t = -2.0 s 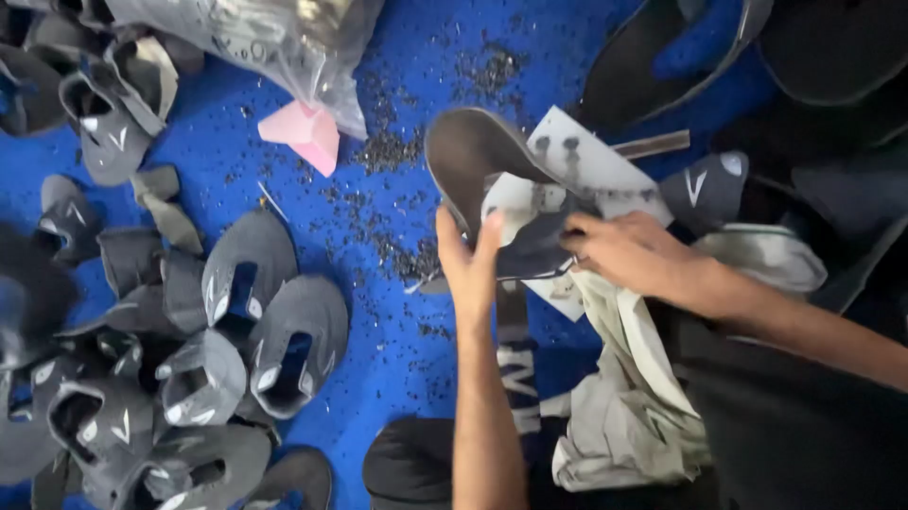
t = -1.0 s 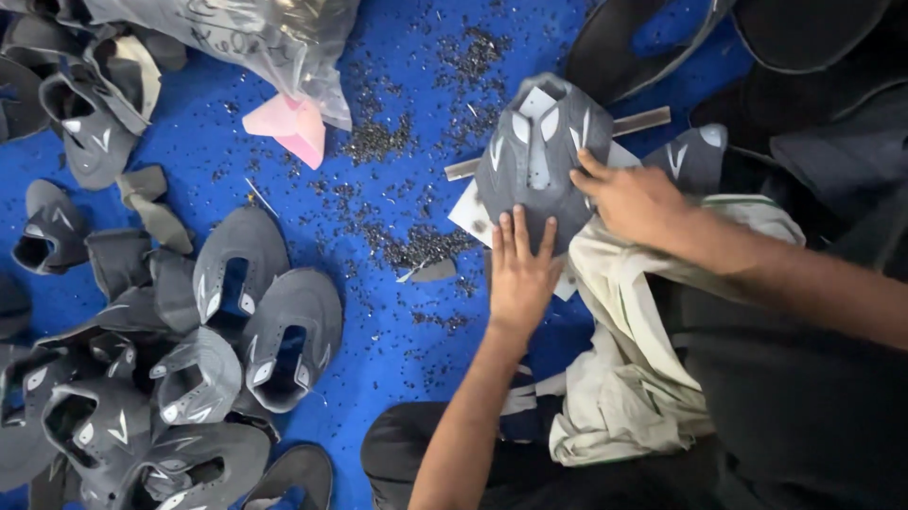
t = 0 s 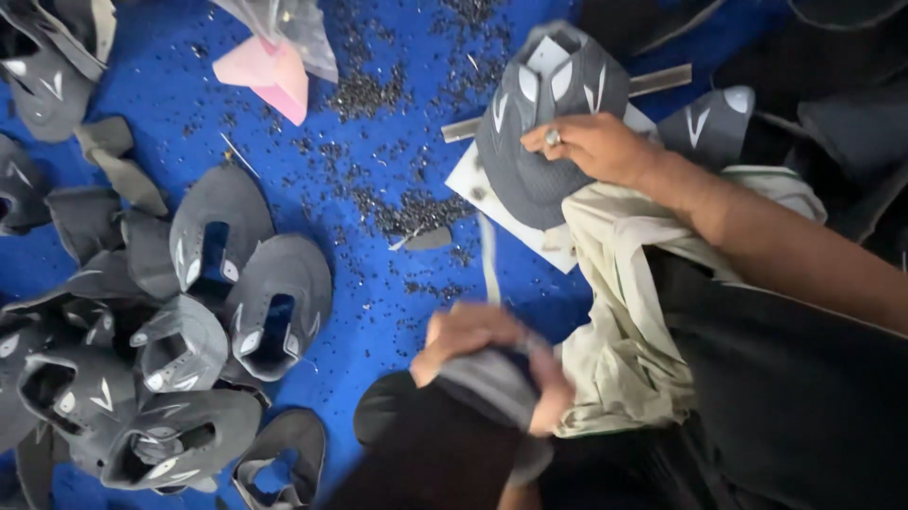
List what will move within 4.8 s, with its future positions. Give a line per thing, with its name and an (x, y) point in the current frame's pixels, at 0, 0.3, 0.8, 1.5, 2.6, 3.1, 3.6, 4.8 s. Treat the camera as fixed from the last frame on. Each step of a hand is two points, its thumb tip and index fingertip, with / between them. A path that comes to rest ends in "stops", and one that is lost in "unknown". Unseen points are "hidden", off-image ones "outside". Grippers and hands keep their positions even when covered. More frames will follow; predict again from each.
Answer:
metal hole punch: (553, 139) (582, 69) (560, 131) hidden (554, 83) (522, 114) (529, 87) (527, 64)
flat metal bar with cloth-wrapped handle: (454, 418) (515, 240) (475, 364) (539, 205) (529, 203) (428, 280) (479, 229) (409, 397)
left hand: (558, 362)/(498, 331) (550, 281)/(520, 265) (551, 285)/(518, 283) (562, 255)/(527, 244) (550, 224)/(517, 205) (518, 307)/(485, 311) (528, 264)/(498, 257) (522, 262)/(487, 268)
right hand: (553, 147)/(530, 138) (578, 65)/(565, 78) (561, 139)/(541, 137) (570, 125)/(558, 125) (547, 88)/(535, 83) (512, 120)/(507, 121) (521, 87)/(513, 94) (514, 66)/(515, 73)

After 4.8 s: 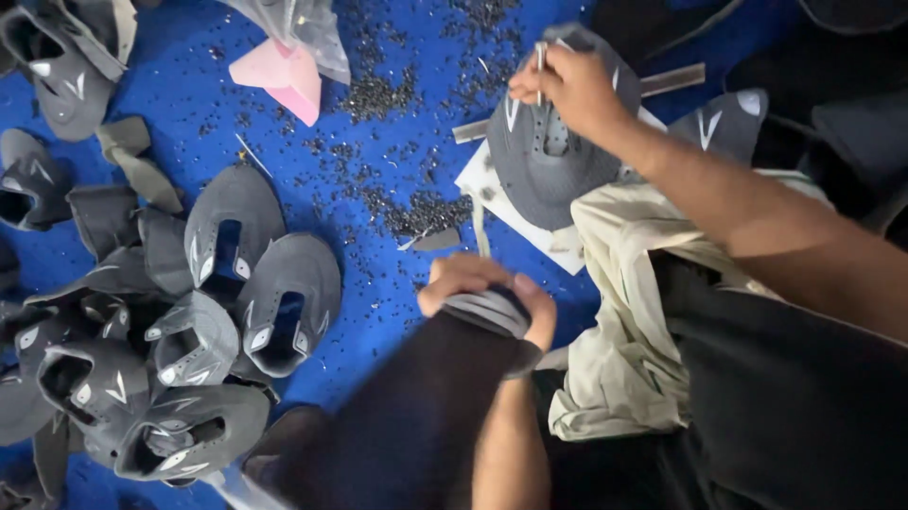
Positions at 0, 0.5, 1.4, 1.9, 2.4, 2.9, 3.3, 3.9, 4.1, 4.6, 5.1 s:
gray shoe upper: (558, 130) (558, 130) (568, 119) (35, 437) hidden hidden hidden hidden hidden hidden hidden
gray shoe upper: (653, 25) (653, 25) outside (515, 227) (543, 0) (561, 139) (562, 142) (566, 129) stops
metal hole punch: (541, 71) (542, 55) outside hidden hidden hidden hidden (576, 111) (569, 122) (583, 77) (586, 70)
flat metal bar with cloth-wrapped handle: (418, 397) (334, 401) (543, 394) (543, 394) (543, 394) (543, 394) (543, 394) (550, 317) hidden (551, 237) (569, 205)
left hand: (531, 267)/(496, 272) (520, 267)/(478, 267) (530, 113)/(496, 106) (501, 245)/(469, 220) outside (532, 215)/(555, 184) (565, 244)/(571, 212) (560, 358)/(499, 308) (566, 360)/(466, 288) (559, 291)/(532, 287) (571, 262)/(539, 250)
right hand: (528, 73)/(528, 80) (532, 53)/(528, 59) outside (562, 202)/(568, 161) (552, 9)/outside (618, 209)/(582, 166) (581, 151)/(578, 140) (571, 122)/(567, 121) (568, 135)/(554, 129) (576, 78)/(567, 86) (572, 147)/(550, 134)

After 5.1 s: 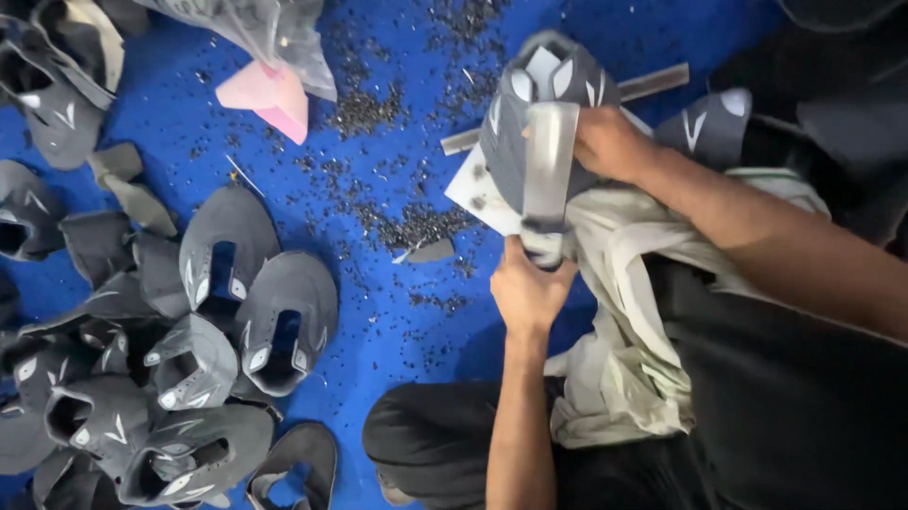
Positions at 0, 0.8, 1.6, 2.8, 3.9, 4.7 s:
metal hole punch: (567, 60) (571, 48) (568, 40) (525, 86) (517, 41) (518, 59)
flat metal bar with cloth-wrapped handle: (546, 205) (520, 231) (442, 312) (484, 229) (450, 220) (449, 352)
left hand: (563, 257)/(529, 246) (553, 264)/(526, 256) (553, 290)/(512, 288) (532, 258)/(502, 253) (520, 252)/(480, 250) (514, 224)/(485, 227)
right hand: (557, 140)/(534, 128) (564, 41)/(552, 55) (559, 41)/(555, 46) (516, 89)/(510, 97) (502, 39)/(500, 49) (505, 69)/(504, 68)

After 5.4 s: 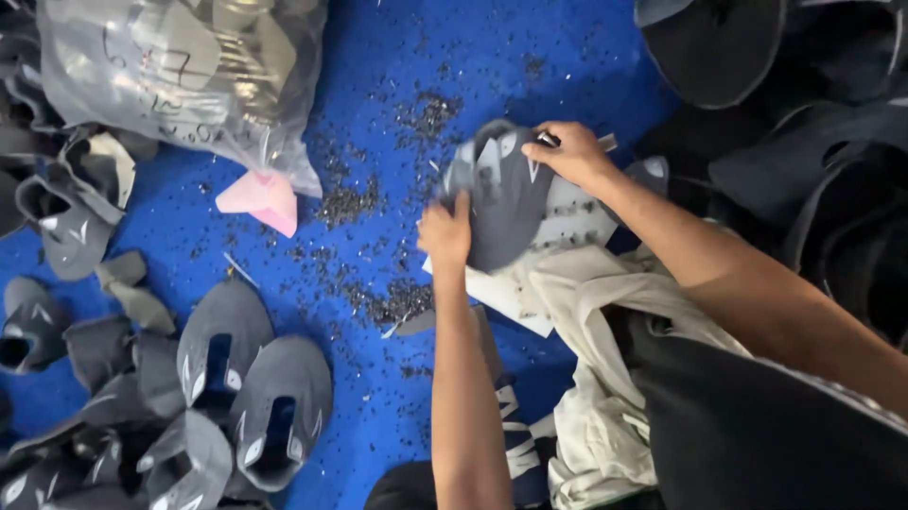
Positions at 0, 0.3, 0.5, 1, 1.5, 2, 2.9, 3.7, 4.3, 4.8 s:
gray shoe upper: (497, 191) (109, 350) hidden hidden hidden hidden hidden hidden hidden hidden
gray shoe upper: (712, 45) (712, 45) (703, 64) (493, 247) (517, 205) (518, 208) (509, 198) stops
metal hole punch: (546, 139) (550, 146) (553, 153) (564, 176) hidden hidden (594, 167) (513, 183) (524, 185) (513, 181)
flat metal bar with cloth-wrapped handle: (508, 408) (508, 408) (508, 408) (508, 408) (508, 408) (508, 408) (508, 408) (486, 370) (487, 270) (424, 393)
left hand: (462, 190)/(438, 195) (352, 314)/(372, 296) (451, 304)/(449, 295) (475, 244)/(463, 235) (473, 268)/(499, 238) (537, 305)/(533, 273) (472, 237)/(445, 216) (537, 413)/(490, 391) (537, 327)/(510, 320) (509, 353)/(456, 356)
right hand: (530, 145)/(535, 136) (721, 82)/(782, 34) (762, 67)/(790, 42) (537, 240)/(505, 181) (587, 214)/(544, 182) (577, 252)/(550, 228) (604, 176)/(598, 159) (512, 202)/(510, 204) (524, 200)/(512, 194) (510, 188)/(503, 192)

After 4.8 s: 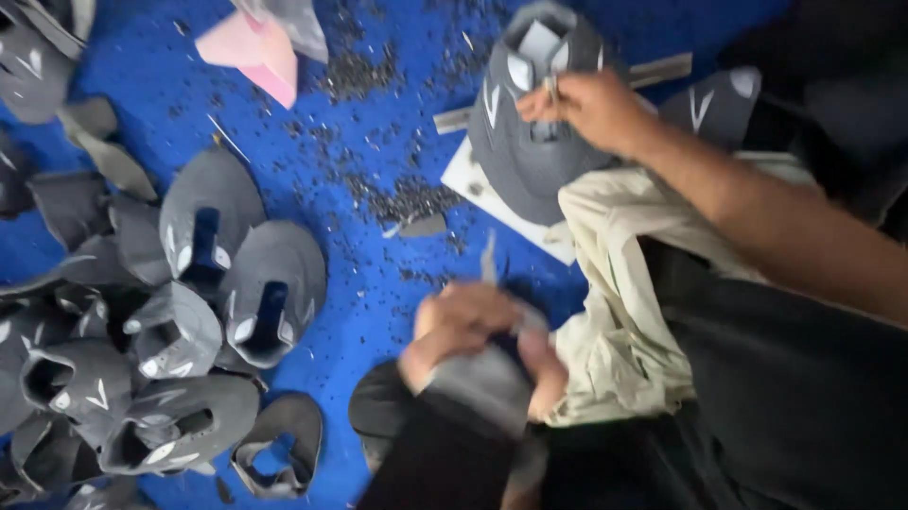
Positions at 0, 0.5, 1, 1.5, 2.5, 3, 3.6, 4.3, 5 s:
metal hole punch: (552, 99) (557, 82) (557, 43) (553, 34) (515, 108) (521, 105) (526, 72) (533, 29) outside
flat metal bar with cloth-wrapped handle: (454, 425) (398, 378) (453, 243) (469, 219) (419, 444) (444, 413) (501, 212) (479, 221) (498, 337)
left hand: (539, 330)/(477, 328) (545, 290)/(506, 291) (541, 271)/(481, 258) (537, 258)/(501, 254) (490, 340)/(432, 341) (514, 292)/(474, 301) (521, 253)/(493, 250) (525, 258)/(495, 253) (513, 369)/(479, 365)
right hand: (547, 108)/(538, 112) (547, 91)/(539, 94) (546, 49)/(536, 56) (549, 22)/(544, 34) (511, 114)/(503, 116) (510, 118)/(504, 119) (526, 118)/(510, 110) (515, 30)/(512, 38) outside

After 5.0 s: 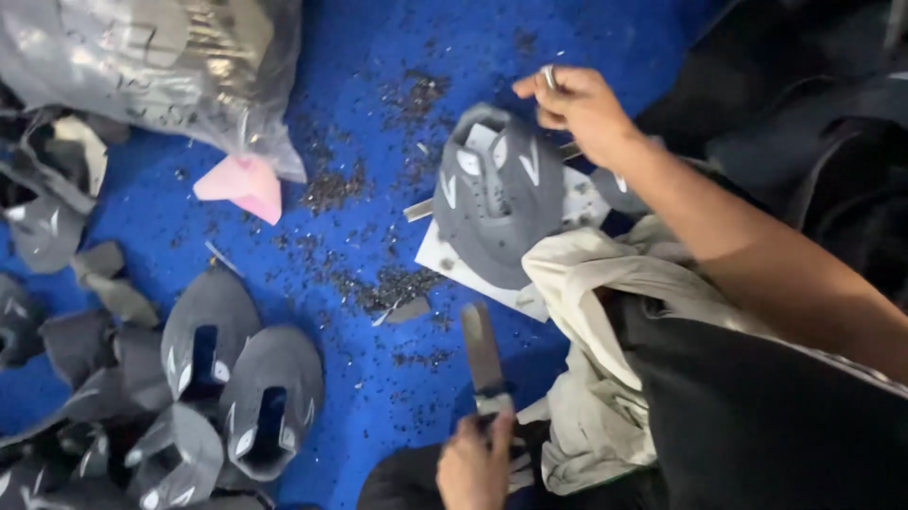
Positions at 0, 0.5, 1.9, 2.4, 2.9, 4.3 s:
gray shoe upper: (497, 191) (501, 161) hidden hidden hidden hidden
metal hole punch: (549, 78) (704, 42) hidden (500, 172) (492, 183) (497, 153)
flat metal bar with cloth-wrapped handle: (490, 390) (509, 414) (509, 414) (485, 351) (421, 341) (388, 464)
left hand: (507, 418)/(475, 420) (460, 151)/(443, 147) (493, 272)/(498, 233) (518, 368)/(462, 336) (514, 392)/(429, 350) (487, 337)/(437, 340)
right hand: (543, 80)/(530, 83) (724, 46)/(719, 41) (550, 235)/(519, 210) (494, 174)/(487, 173) (495, 189)/(476, 187) (493, 154)/(487, 161)

